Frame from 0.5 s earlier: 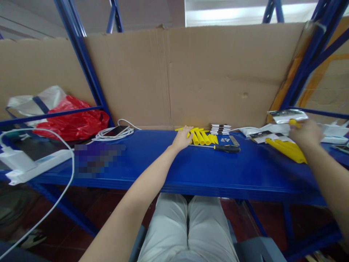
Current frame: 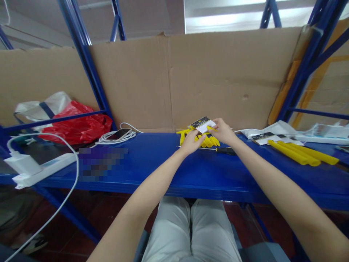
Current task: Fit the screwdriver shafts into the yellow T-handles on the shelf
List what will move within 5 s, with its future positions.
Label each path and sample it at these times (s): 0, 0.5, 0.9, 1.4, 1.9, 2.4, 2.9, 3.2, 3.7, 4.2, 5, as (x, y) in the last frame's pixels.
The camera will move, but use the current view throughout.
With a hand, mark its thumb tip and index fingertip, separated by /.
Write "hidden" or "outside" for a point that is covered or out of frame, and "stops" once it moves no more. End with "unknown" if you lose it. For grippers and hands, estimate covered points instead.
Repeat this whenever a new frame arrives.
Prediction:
yellow T-handle tool: (209, 129) (212, 145) (190, 138) (187, 137) (180, 135) (177, 141) (180, 143) (181, 142) (180, 143) (178, 144) (177, 145)
black and white packaging card: (203, 124) (202, 128) (194, 136) (194, 138) (199, 126) (214, 125) (223, 121) (222, 127) stops
black and yellow screwdriver: (220, 151) (220, 151) (220, 151) (220, 151) (220, 151) (220, 151) (220, 151) (220, 151) (220, 151) (220, 150) (227, 135)
left hand: (205, 135)/(205, 130) (201, 129)/(204, 130) (178, 120)/(186, 124) (181, 129)/(177, 125) (176, 131)/(176, 128) (178, 134)/(179, 132) (182, 135)/(183, 132) (182, 134)/(183, 132) (181, 133)/(183, 131) (182, 128)/(185, 131) (183, 132)/(186, 133)
right hand: (211, 129)/(213, 123) (202, 136)/(206, 128) (199, 134)/(205, 138) (200, 135)/(205, 140) (207, 126)/(212, 130) (223, 126)/(228, 123) (229, 121)/(232, 119) (228, 125)/(231, 124) (223, 141)/(227, 141) (226, 154)/(227, 152) (235, 136)/(231, 131)

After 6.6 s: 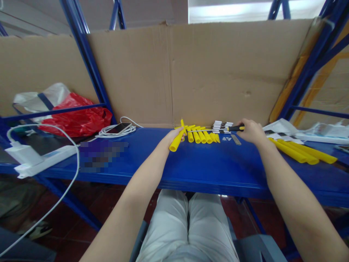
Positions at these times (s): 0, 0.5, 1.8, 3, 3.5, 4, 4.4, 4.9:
right hand: (237, 131)/(235, 127) (237, 131)/(235, 127) (235, 134)/(233, 130) (234, 135)/(235, 131) (235, 135)/(233, 131) (236, 136)/(236, 133) (236, 137)/(239, 133) (235, 137)/(235, 137)

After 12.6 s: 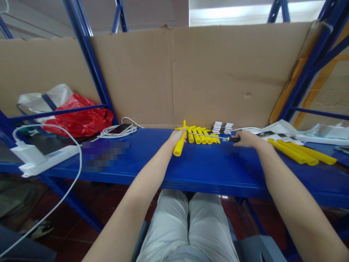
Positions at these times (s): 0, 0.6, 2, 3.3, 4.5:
yellow T-handle tool: (181, 143) (181, 143) (181, 143) (190, 148) (193, 150)
black and yellow screwdriver: (229, 139) (229, 139) (232, 137) (221, 146) (221, 146)
left hand: (185, 129)/(189, 132) (185, 129)/(189, 132) (185, 129)/(188, 131) (199, 131)/(201, 136) (204, 132)/(204, 139)
right hand: (234, 144)/(234, 142) (233, 143)/(235, 141) (235, 141)/(236, 137) (211, 137)/(210, 135) (210, 137)/(209, 139)

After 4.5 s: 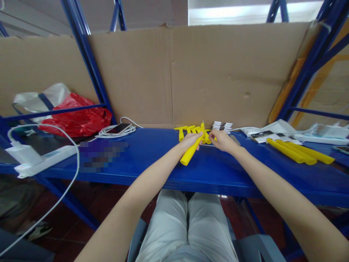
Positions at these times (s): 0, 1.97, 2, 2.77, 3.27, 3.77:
yellow T-handle tool: (192, 150) (214, 141) (214, 141) (204, 140) (180, 139) (181, 142)
left hand: (203, 132)/(203, 138) (221, 130)/(225, 132) (221, 130)/(225, 133) (212, 133)/(212, 129) (185, 129)/(183, 123) (186, 133)/(186, 124)
right hand: (210, 136)/(208, 139) (231, 138)/(231, 141) (231, 137)/(231, 141) (230, 139)/(227, 142) unknown

